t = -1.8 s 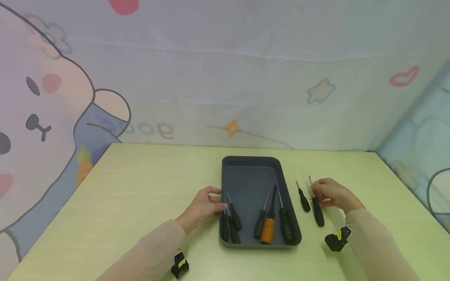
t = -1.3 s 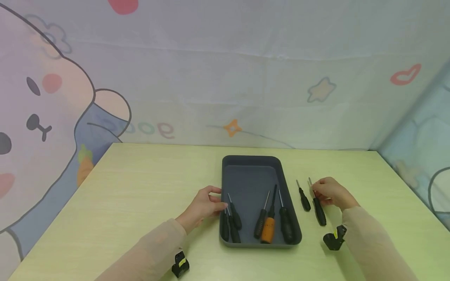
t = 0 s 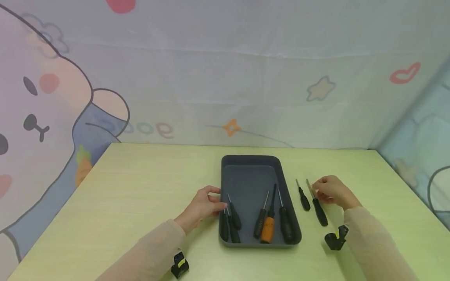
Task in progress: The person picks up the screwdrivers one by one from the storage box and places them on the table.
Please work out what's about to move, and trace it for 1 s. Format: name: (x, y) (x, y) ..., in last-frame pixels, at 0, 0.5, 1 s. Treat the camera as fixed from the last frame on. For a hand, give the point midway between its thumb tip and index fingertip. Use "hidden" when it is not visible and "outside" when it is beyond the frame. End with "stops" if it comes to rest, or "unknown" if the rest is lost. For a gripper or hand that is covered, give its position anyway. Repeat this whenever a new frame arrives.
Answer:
right hand: (306, 185) (302, 173) (291, 168)

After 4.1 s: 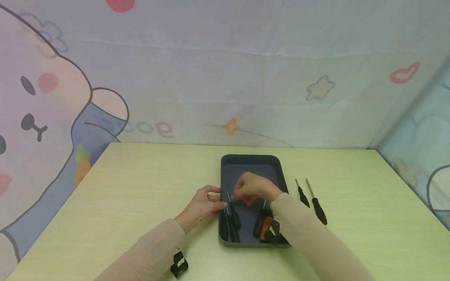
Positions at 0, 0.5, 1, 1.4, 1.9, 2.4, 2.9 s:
small black screwdriver with tapered grip: (233, 213) (233, 213) (234, 213) (238, 209) (237, 201) (238, 185) (241, 177)
right hand: (232, 195) (231, 199) (232, 203) (234, 201) (236, 195) (234, 180) (238, 173)

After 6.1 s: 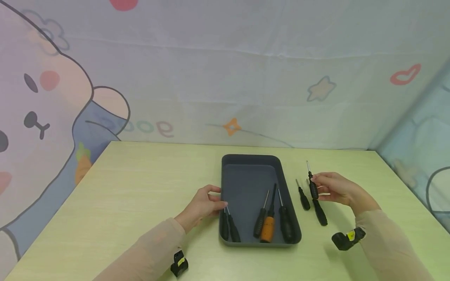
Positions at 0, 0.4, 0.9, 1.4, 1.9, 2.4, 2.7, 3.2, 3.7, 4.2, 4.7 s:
small black screwdriver with tapered grip: (312, 183) (319, 186) (325, 193) (326, 198) stops
right hand: (303, 178) (308, 181) (315, 190) (316, 194) (317, 194) (319, 187) (311, 181) (291, 178) (270, 182) (255, 194) (243, 208)

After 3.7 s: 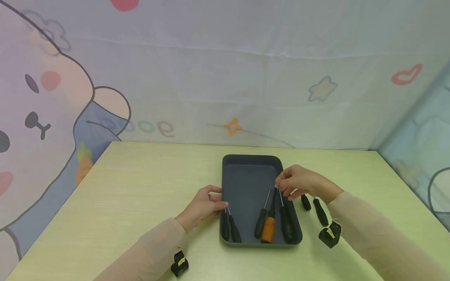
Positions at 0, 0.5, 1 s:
right hand: (271, 182) (255, 195) (244, 208)

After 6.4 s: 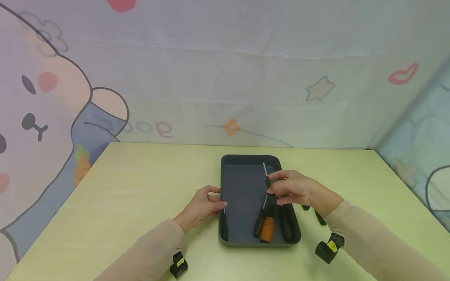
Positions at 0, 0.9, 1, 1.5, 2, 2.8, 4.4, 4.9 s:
short black-handled screwdriver: (269, 187) (285, 186) (286, 185) (297, 184) (306, 182) (326, 179) (342, 201) (341, 200)
right hand: (263, 182) (278, 180) (280, 180) (289, 178) (297, 177) (315, 174) (332, 196) unknown

